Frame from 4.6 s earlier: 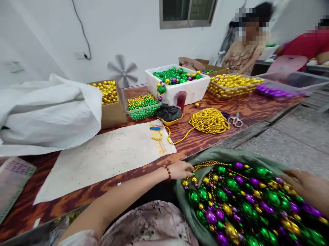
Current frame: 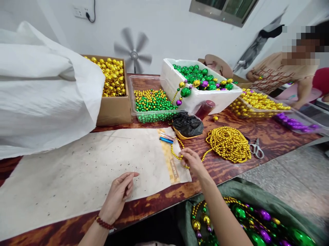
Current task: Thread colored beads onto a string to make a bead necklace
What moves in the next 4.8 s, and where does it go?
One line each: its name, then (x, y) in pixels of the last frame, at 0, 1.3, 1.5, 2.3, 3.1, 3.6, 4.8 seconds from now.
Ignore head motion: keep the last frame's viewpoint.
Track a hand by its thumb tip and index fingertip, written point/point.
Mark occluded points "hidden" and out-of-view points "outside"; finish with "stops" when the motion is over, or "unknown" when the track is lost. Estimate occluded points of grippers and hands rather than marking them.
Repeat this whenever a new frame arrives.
long coiled gold bead string: (227, 144) (216, 146) (219, 146) (218, 147) (217, 146) stops
left hand: (135, 174)/(138, 175) (134, 177)/(139, 181) (141, 183)/(144, 190) (141, 177)/(140, 186) (142, 170)/(144, 169) (139, 168)/(141, 171) (137, 168)/(137, 173)
right hand: (180, 151)/(181, 156) (143, 185)/(140, 188) (144, 187)/(135, 187) (145, 179)/(142, 184) (148, 174)/(137, 164) (144, 166)/(139, 168) (142, 169)/(142, 174)

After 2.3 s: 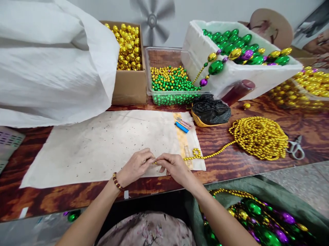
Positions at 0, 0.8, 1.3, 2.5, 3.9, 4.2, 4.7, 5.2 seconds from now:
left hand: (156, 158)/(155, 166) (157, 151)/(159, 151) (154, 149)/(155, 152) (152, 149)/(152, 153) (155, 154)/(154, 156) (153, 154)/(153, 157) (151, 153)/(151, 157) (151, 154)/(150, 158)
right hand: (159, 160)/(156, 164) (162, 155)/(152, 145) (159, 148)/(154, 149) (157, 150)/(157, 155) (153, 151)/(153, 155) (158, 147)/(156, 148) (156, 155)/(155, 144) (156, 155)/(156, 161)

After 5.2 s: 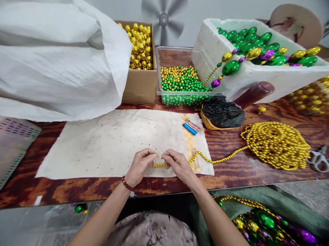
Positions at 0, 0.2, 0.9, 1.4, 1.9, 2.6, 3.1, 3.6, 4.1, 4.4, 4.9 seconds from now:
long coiled gold bead string: (276, 145) (275, 145) (274, 146) (274, 146) (276, 147) (286, 151) (314, 157) (295, 163) (121, 195) (109, 198) (109, 197)
left hand: (159, 155)/(157, 159) (161, 157)/(160, 162) (160, 156)/(159, 159) (161, 158)/(162, 162) (160, 155)/(158, 160) (154, 150)/(154, 155) (143, 148)/(147, 147) (105, 153)/(99, 160) (42, 186)/(37, 197) (34, 201)/(34, 210) (37, 201)/(35, 209)
right hand: (163, 156)/(163, 162) (162, 155)/(163, 161) (170, 151)/(166, 149) (161, 156)/(159, 158) (160, 157)/(161, 159) (166, 141)/(167, 139) (144, 153)/(142, 151) (188, 166)/(186, 162) (148, 191)/(149, 189) (136, 195)/(137, 193) (137, 195)/(137, 195)

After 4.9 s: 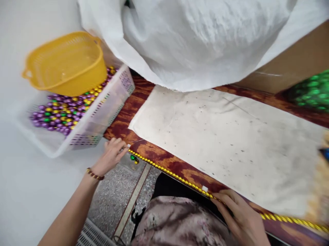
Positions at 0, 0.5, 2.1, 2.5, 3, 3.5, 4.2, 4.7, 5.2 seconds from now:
long coiled gold bead string: (198, 189) outside outside outside outside stops
short gold bead strand: hidden hidden (225, 148) (235, 163) (220, 143) (171, 121) (177, 128) (192, 138) (223, 159)
left hand: (128, 148)/(125, 152) (126, 148)/(124, 152) (304, 188)/(282, 189) (266, 162)/(245, 165) (285, 183)/(264, 185) (193, 152)/(180, 157) (180, 160)/(169, 158) unknown
right hand: (216, 199)/(210, 196) (210, 195)/(211, 195) unknown

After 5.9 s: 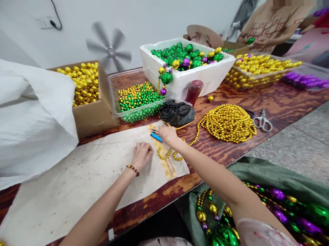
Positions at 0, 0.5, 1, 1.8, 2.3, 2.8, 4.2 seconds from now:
small thread snips: (157, 132) (158, 122) (148, 127) (149, 129) (156, 123) (139, 128) (120, 150)
left hand: (151, 151)/(151, 152) (133, 144)/(132, 145) unknown
right hand: (157, 131)/(161, 131) (163, 124)/(160, 120) (151, 129)/(151, 130) (153, 130)/(152, 131) (159, 124)/(157, 125) (142, 129)/(142, 128) (120, 153)/(118, 151)

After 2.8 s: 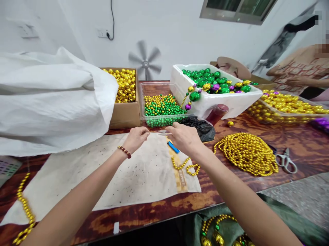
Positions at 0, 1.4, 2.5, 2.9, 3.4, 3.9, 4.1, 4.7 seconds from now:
short gold bead strand: (27, 208) (27, 208) (27, 208) (27, 208) (27, 208) (27, 208) (27, 208) (32, 200)
small thread snips: (164, 133) (140, 148) (158, 145) stops
long thin beading needle: (128, 141) (128, 141) (128, 141) (128, 141) (128, 141) (134, 140) (135, 140) (137, 143)
left hand: (149, 134)/(150, 139) (146, 129)/(146, 131) unknown
right hand: (170, 135)/(168, 134) (141, 151)/(139, 149) (136, 157)/(135, 160) (136, 156)/(138, 157) unknown

